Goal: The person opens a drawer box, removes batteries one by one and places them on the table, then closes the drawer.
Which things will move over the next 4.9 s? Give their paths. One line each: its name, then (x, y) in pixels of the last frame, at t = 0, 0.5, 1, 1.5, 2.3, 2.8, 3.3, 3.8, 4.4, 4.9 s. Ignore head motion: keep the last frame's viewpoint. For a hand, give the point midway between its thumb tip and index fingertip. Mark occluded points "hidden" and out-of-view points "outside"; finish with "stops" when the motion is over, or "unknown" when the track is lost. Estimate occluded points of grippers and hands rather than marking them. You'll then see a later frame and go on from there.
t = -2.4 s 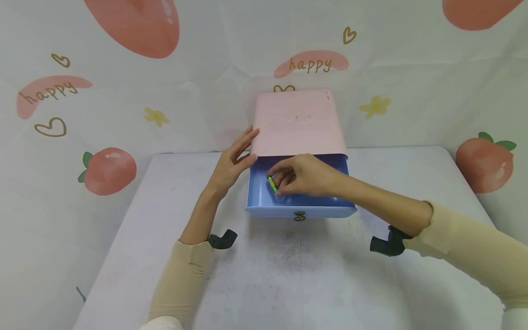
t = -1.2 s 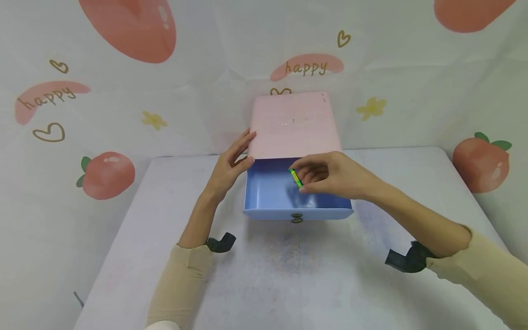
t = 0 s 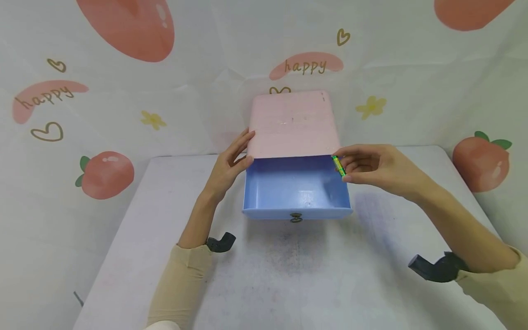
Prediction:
green and yellow battery: (339, 166) (352, 165) (360, 167) (358, 172) (355, 182) (351, 188) (350, 193) hidden hidden hidden
right hand: (340, 169) (352, 167) (361, 170) (359, 175) (356, 185) (352, 190) (350, 195) (350, 198) stops

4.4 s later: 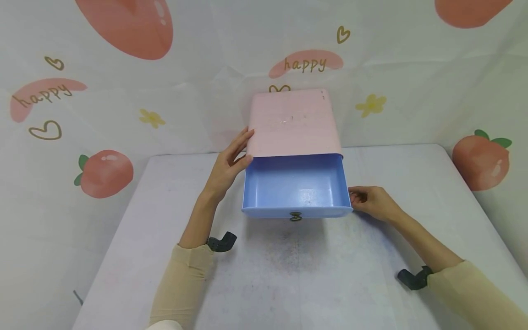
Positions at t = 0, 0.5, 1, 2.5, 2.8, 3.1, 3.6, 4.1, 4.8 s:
right hand: (349, 199) (349, 199) (351, 198) (357, 212) (359, 217) (358, 222) (345, 232) (335, 234) (316, 234)

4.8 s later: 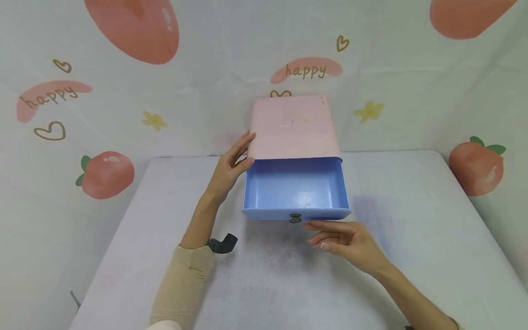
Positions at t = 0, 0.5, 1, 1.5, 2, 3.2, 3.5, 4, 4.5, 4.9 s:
blue plastic drawer: (295, 192) (295, 192) (295, 192) (296, 192) (295, 190) (295, 178) (296, 175) (296, 172) (294, 170) (294, 167)
right hand: (315, 236) (305, 237) (292, 234) (285, 228) (284, 225) (284, 205) (285, 198) (285, 192) (284, 185) (284, 182)

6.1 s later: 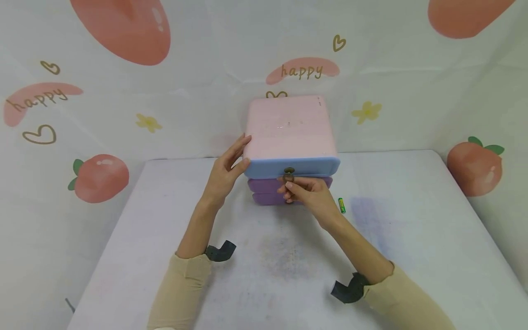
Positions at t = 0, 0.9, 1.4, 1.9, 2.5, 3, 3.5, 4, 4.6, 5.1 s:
purple plastic drawer: (287, 186) (287, 186) (287, 186) (287, 186) (291, 185) (291, 185) (290, 189) (291, 191) (291, 195) (292, 198)
right hand: (281, 184) (294, 189) (296, 193) (292, 195) (283, 196) (283, 196) (283, 201) (285, 208) (285, 217) (286, 223)

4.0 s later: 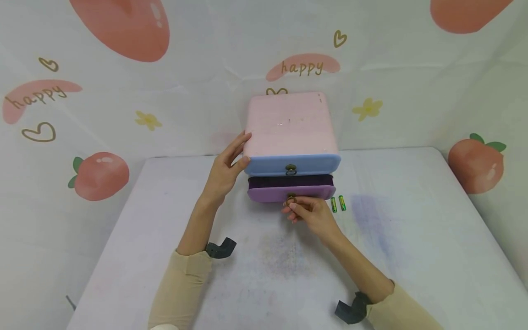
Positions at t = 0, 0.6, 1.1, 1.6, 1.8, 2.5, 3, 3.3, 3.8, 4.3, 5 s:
purple plastic drawer: (291, 189) (292, 193) (292, 196) (293, 198) (293, 199) (293, 203) stops
right hand: (285, 206) (285, 214) (286, 221) (287, 228) (287, 231) (288, 240) (288, 243) (288, 242) (288, 244) (286, 253) (287, 249)

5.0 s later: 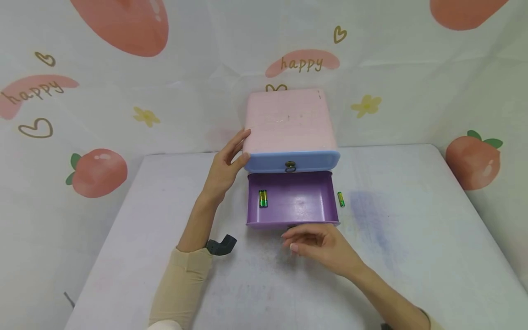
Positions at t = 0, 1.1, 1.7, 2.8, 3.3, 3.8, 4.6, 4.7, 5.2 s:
right hand: (287, 245) (283, 215) (278, 203) (270, 199) (268, 199) stops

